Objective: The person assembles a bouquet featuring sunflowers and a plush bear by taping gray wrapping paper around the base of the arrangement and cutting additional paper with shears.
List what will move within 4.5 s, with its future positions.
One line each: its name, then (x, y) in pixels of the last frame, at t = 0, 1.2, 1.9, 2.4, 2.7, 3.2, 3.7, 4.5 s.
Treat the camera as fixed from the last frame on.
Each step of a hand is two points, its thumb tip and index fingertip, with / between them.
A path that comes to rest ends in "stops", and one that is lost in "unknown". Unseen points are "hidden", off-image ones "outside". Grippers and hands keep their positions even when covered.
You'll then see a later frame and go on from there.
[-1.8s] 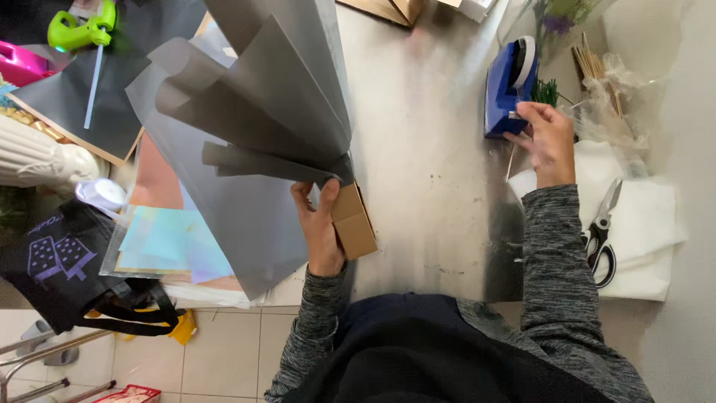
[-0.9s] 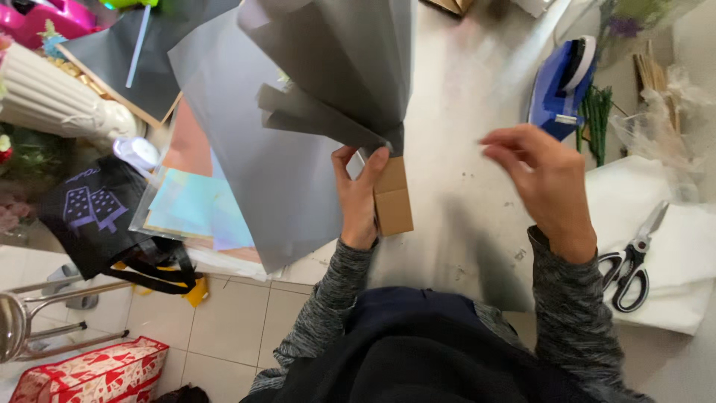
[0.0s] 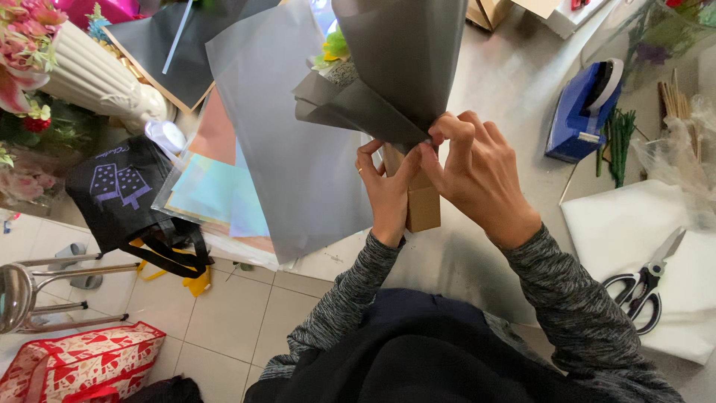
gray-wrapped sunflower and bear bouquet: (397, 84) (392, 86) (378, 90) (378, 95) (382, 92) (435, 85) (475, 80) (477, 83)
left hand: (424, 156)/(389, 146) (424, 160)/(379, 146) (415, 167)/(369, 157) (410, 172)/(368, 158) (416, 175)/(373, 159) (432, 164)/(376, 143) (449, 180)/(414, 134) (390, 125)/(382, 118)
right hand: (430, 146)/(440, 138) (440, 150)/(442, 147) (429, 145)/(433, 146) (427, 147)/(428, 152) (437, 155)/(431, 142) (419, 182)/(431, 148) (443, 156)/(454, 136) (453, 161)/(464, 137)

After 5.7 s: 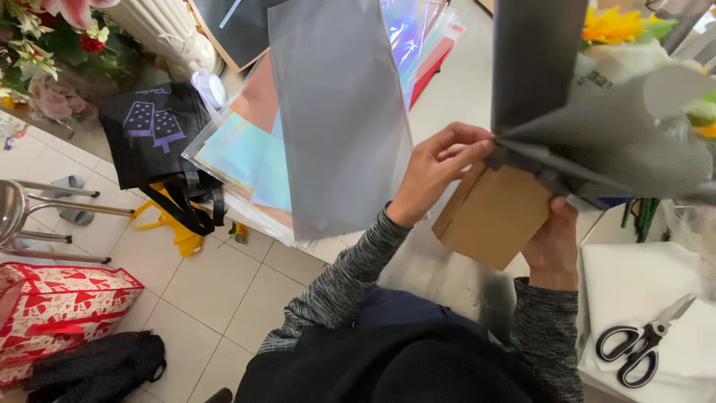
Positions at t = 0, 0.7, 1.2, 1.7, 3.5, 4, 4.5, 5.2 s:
gray-wrapped sunflower and bear bouquet: (582, 129) (594, 155) (590, 158) (511, 125) (448, 124) (439, 114) (435, 104) (451, 95)
left hand: (487, 152)/(488, 141) (506, 175)/(503, 174) (493, 162)/(497, 157) (436, 165)/(467, 158) (378, 154)/(406, 150) (396, 149)/(417, 132) (405, 155)/(417, 134) (408, 157)/(440, 163)
right hand: (553, 202)/(541, 183) (506, 197)/(496, 183) (508, 211)/(503, 193) (514, 211)/(520, 182) (487, 283)/(543, 207) (534, 255)/(615, 185) (588, 230)/(642, 182) (626, 127)/(696, 106)

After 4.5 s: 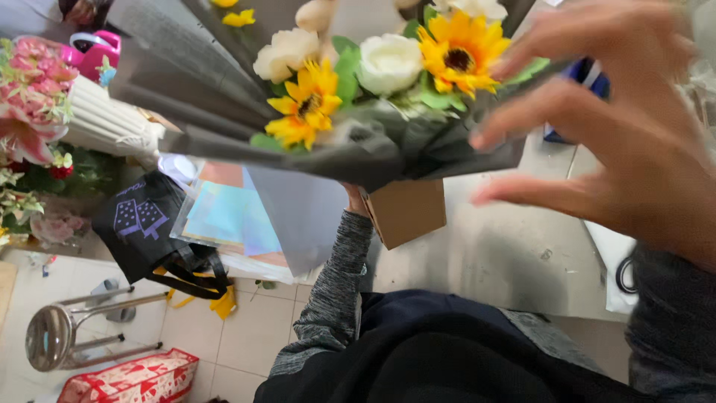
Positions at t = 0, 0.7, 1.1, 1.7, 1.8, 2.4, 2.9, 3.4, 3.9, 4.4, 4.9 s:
gray-wrapped sunflower and bear bouquet: (369, 106) (372, 96) (359, 93) (354, 92) (358, 96) (367, 98) (374, 98) (391, 116) (391, 97) (389, 72) (376, 54)
left hand: (359, 163)/(366, 138) (357, 166)/(389, 160) (355, 172)/(386, 162) (362, 173)/(390, 142) (363, 175)/(392, 141) (360, 179)/(389, 148) (366, 170)/(413, 158) (377, 180)/(409, 178) (385, 160)/(415, 157) (375, 148)/(381, 133) (369, 124)/(373, 111)
right hand: (464, 194)/(485, 137) (471, 88)/(517, 49) (409, 172)/(404, 153) (397, 186)/(393, 155) (401, 184)/(401, 152) (414, 170)/(408, 148) (420, 154)/(441, 123) (458, 200)/(479, 176) (571, 120)/(584, 114) (575, 110)/(579, 111) (567, 133)/(569, 138)

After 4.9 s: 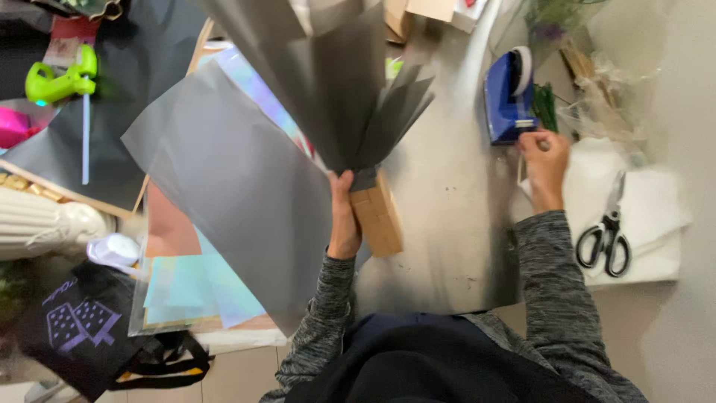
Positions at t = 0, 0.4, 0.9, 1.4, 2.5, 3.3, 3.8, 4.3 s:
gray-wrapped sunflower and bear bouquet: (341, 101) (352, 92) (377, 97) (384, 91) (384, 92) (383, 93) (374, 96) (382, 99)
left hand: (351, 177)/(346, 155) (347, 172)/(351, 176) (361, 179)/(357, 167) (363, 183)/(364, 172) (355, 188)/(355, 173) (357, 190)/(358, 175) (356, 185)/(367, 177) (358, 194)/(375, 183)
right hand: (521, 139)/(523, 143) (496, 163)/(496, 165) (380, 182)/(376, 188) (370, 188)/(362, 179) (381, 208)/(369, 202) (380, 179)/(379, 189) (382, 186)/(388, 183) (392, 197)/(380, 198)

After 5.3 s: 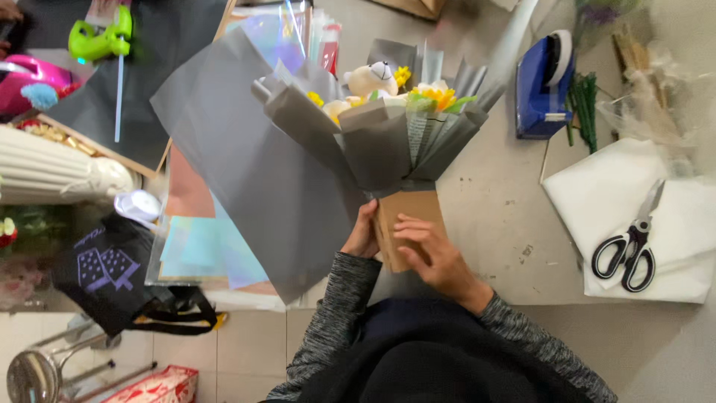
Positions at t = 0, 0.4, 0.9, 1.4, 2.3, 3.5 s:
gray-wrapped sunflower and bear bouquet: (386, 134) (382, 145) (377, 149) (375, 150) (369, 155) (375, 148)
left hand: (377, 199)/(403, 199) (387, 232)/(377, 219) (403, 232)/(385, 208) (403, 234)/(388, 205) (400, 234)/(384, 209) (403, 228)/(391, 203)
right hand: (397, 250)/(396, 235) (441, 221)/(437, 213) (400, 222)/(390, 203) (401, 215)/(395, 197) (386, 205)/(399, 179) (401, 144)/(411, 141)

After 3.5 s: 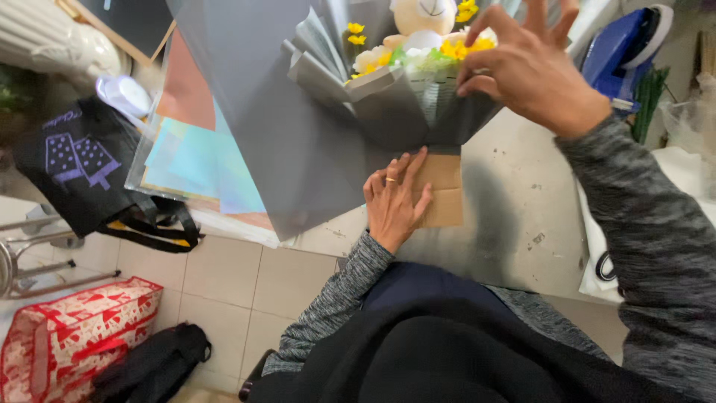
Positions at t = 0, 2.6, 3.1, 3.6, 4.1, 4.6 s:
gray-wrapped sunflower and bear bouquet: (423, 92) (513, 119) (501, 94) (473, 86) (461, 73) (461, 73)
left hand: (427, 190)/(422, 159) (388, 195)/(339, 170) (419, 161)/(434, 165) (445, 164)/(433, 143) (357, 210)/(342, 183) (300, 228)/(296, 225)
right hand: (459, 92)/(471, 91) (588, 72)/outside outside (666, 122)/(680, 98) (379, 213)/(369, 195) (361, 207)/(338, 175)

